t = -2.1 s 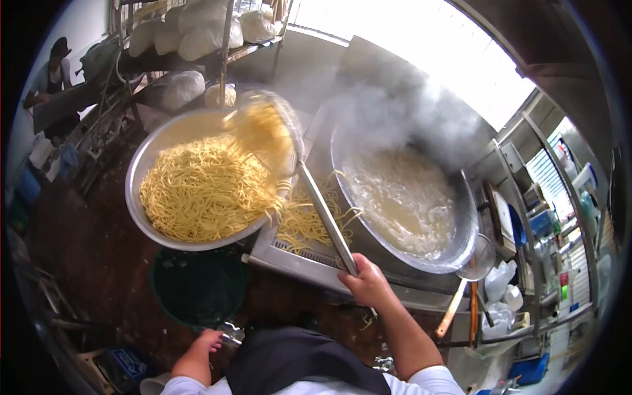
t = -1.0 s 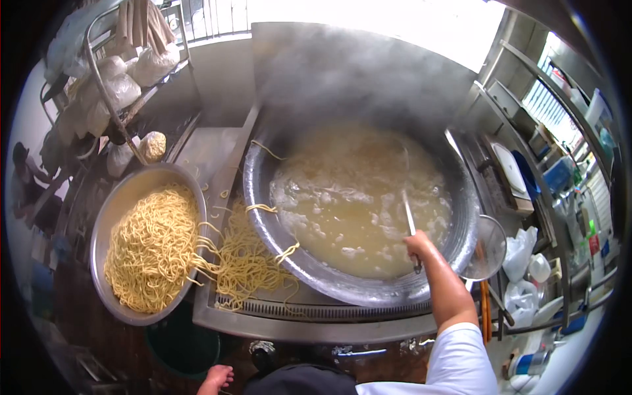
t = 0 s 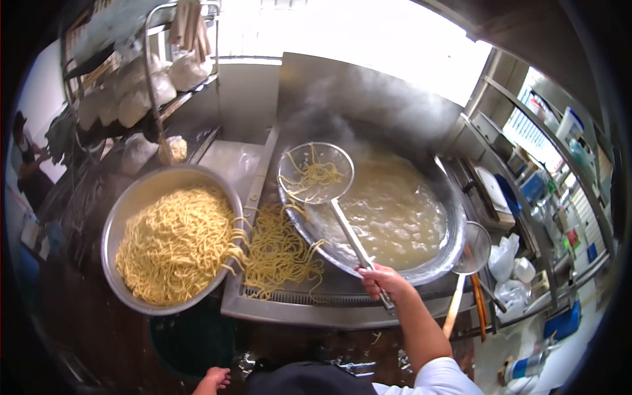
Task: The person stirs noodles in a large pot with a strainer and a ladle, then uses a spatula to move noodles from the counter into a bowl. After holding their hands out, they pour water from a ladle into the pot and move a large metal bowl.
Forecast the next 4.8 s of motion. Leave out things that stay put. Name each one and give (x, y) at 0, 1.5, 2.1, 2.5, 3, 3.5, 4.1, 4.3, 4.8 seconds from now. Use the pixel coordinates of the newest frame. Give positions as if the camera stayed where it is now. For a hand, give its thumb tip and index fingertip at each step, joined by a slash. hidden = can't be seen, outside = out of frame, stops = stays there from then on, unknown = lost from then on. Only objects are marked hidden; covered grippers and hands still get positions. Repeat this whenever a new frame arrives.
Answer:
large all-metal wire strainer: (334, 201) (408, 214) (360, 238) (326, 227) (238, 203) (451, 202) (407, 241) (382, 248) (310, 234)
few yellow noodle strands: (315, 247) (315, 247) (315, 247) (315, 247) (315, 247) (315, 247) (317, 245) (295, 225) hidden
left hand: (227, 368)/(229, 372) (252, 359)/(251, 364) (240, 357)/(237, 361) (230, 373)/(230, 377) (235, 370)/(236, 376) (306, 283)/(292, 270) (308, 251)/(305, 252) (291, 216)/(288, 213) (166, 271)/(162, 261)
right hand: (361, 269)/(359, 269) (422, 259)/(424, 259) (395, 297)/(390, 298) (371, 314)/(368, 311) (324, 293)/(332, 282) (456, 261)/(461, 259) (433, 289)/(437, 289) (420, 301)/(416, 303) (369, 327)/(365, 322)

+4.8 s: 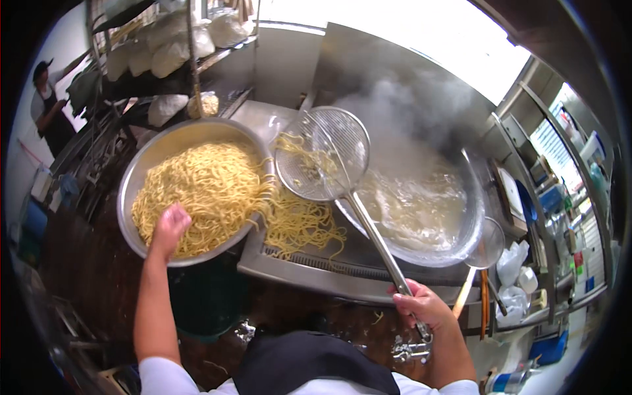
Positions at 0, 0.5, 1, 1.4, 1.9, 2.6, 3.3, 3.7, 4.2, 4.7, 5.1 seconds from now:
large all-metal wire strainer: (350, 194) (321, 154) (488, 185) (433, 174) (392, 174) (346, 173) (441, 168) (468, 193) (406, 206) (370, 204) (297, 196)
left hand: (189, 220)/(185, 209) (243, 335)/(237, 342) (239, 315)/(236, 319) (253, 333)/(251, 336) (247, 334)/(244, 338) (214, 348)/(212, 352) (237, 324)/(235, 327) (249, 330)/(247, 334) (259, 330)/(257, 338) (233, 333)/(233, 338) (224, 341)/(223, 345)
right hand: (395, 295)/(390, 290) (385, 264)/(395, 256) (481, 236)/(487, 232) (434, 213)/(434, 214) (401, 222)/(401, 223) (365, 274)/(364, 267) (437, 247)/(443, 244) (465, 237)/(470, 235) (423, 258)/(425, 257) (393, 289)/(388, 285) (343, 311)/(348, 297)

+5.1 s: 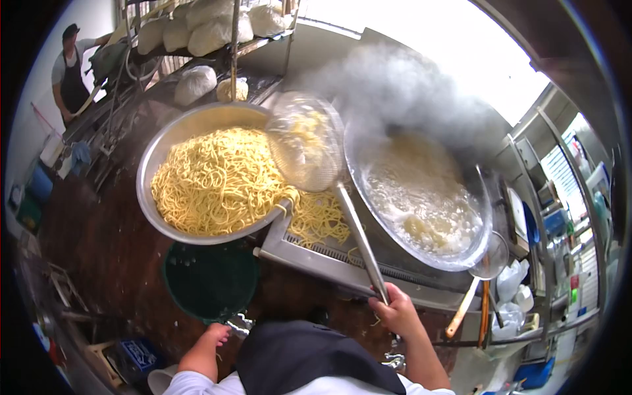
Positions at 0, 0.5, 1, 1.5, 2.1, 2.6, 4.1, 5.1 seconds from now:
large all-metal wire strainer: (338, 186) (440, 173) (471, 191) (416, 176) (388, 176) (381, 149) (385, 173) (491, 195)
left hand: (230, 326)/(228, 330) (239, 317)/(237, 320) (265, 308)/(262, 313) (256, 322)/(250, 329) (240, 313)/(239, 317) (236, 317)/(234, 321) (240, 309)/(238, 312) (267, 301)/(265, 304)
right hand: (370, 297)/(375, 285) (436, 264)/(443, 260) (470, 230)/(470, 229) (422, 219)/(424, 219) (397, 267)/(393, 263) (413, 254)/(419, 249) (394, 272)/(392, 270) (483, 239)/(488, 237)

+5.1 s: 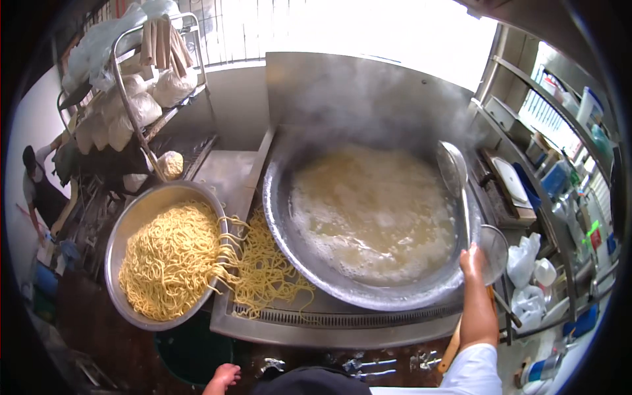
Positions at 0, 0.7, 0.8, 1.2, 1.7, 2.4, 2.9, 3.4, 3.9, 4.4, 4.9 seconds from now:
large all-metal wire strainer: (463, 192) (341, 208) (331, 214) (250, 228) (437, 195) (379, 263) (287, 249) (385, 203) (430, 241) (331, 261) (234, 263)
left hand: (238, 366)/(239, 368) (233, 377)/(234, 381) (229, 369)/(230, 372) (219, 380)/(220, 383) (230, 373)/(231, 375) (242, 387)/(244, 391) (224, 377)/(226, 380) (227, 378)/(227, 379) (236, 379)/(237, 381) (228, 382)/(229, 383) (227, 385)/(228, 387)
right hand: (465, 249)/(472, 242) (358, 269)/(357, 268) (349, 283)/(347, 281) (293, 346)/(301, 331) (442, 272)/(451, 268) (397, 330)/(405, 328) (306, 378)/(311, 367) (402, 321)/(413, 313) (435, 302)/(440, 299) (342, 356)/(343, 352) outside/(288, 384)

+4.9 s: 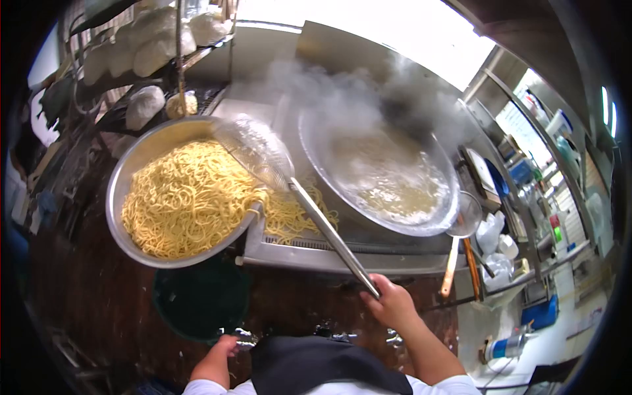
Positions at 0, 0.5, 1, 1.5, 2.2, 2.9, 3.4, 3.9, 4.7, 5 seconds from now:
large all-metal wire strainer: (291, 182) (442, 199) (464, 235) (452, 242) stops
mesh strainer with wooden handle: (456, 237) (456, 237) (456, 237) (454, 233) (456, 235) (443, 229) (443, 229) hidden hidden hidden
long metal spatula: (481, 261) (481, 261) (481, 261) (481, 261) (469, 253) (512, 250) (457, 246) (387, 235) (330, 171) (292, 128)
loose heap of yellow noodles: (292, 214) (292, 214) (292, 214) (292, 214) (292, 214) (292, 214) (292, 214) (292, 214) (265, 167) (241, 159)
left hand: (239, 337)/(239, 340) (263, 324)/(260, 326) (411, 288)/(405, 284) (428, 263)/(421, 261) (436, 261)/(431, 254) (404, 275)/(396, 269) (275, 223)/(277, 189) (276, 167)/(284, 152) (226, 153)/(226, 150) (146, 188)/(132, 169)
right hand: (363, 293)/(368, 277) (427, 295)/(433, 290) (441, 280)/(441, 282) (483, 277)/(480, 276) (476, 267)/(479, 265) (542, 274)/(543, 266) (512, 284)/(515, 276) (439, 251)/(444, 252) (394, 183)/(400, 180) (348, 131)/(358, 126)

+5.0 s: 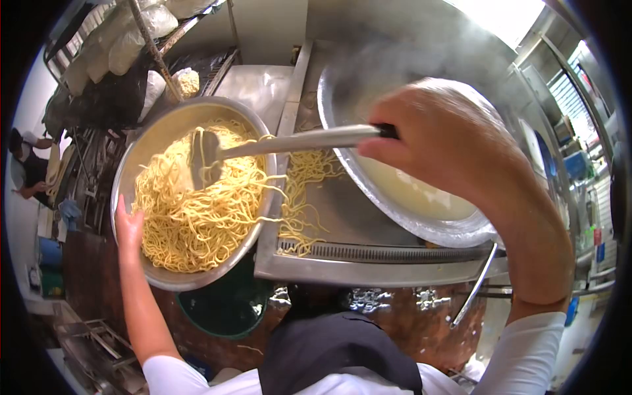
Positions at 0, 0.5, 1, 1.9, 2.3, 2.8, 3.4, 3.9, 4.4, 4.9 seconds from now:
long metal spatula: (276, 144) (381, 231) (366, 236) (222, 235) (244, 201) (294, 144) (310, 127) (331, 213) (362, 265) (427, 264)
left hand: (138, 208)/(120, 191) (285, 173)/(294, 148) (234, 133)/(238, 134) (192, 243)/(174, 221) (152, 210)/(161, 216) (157, 236)/(139, 220) (194, 249)/(182, 229) (290, 167)/(291, 151) (279, 222)/(280, 215) (285, 218)/(285, 215)
right hand: (376, 152)/(396, 137) (462, 291)/(466, 281) (447, 285)/(455, 270) (311, 287)/(311, 302) (320, 276)/(334, 280) (285, 186)/(288, 187) (308, 131)/(297, 139) (349, 272)/(340, 283) (399, 322)/(395, 332) (484, 313)/(490, 300)

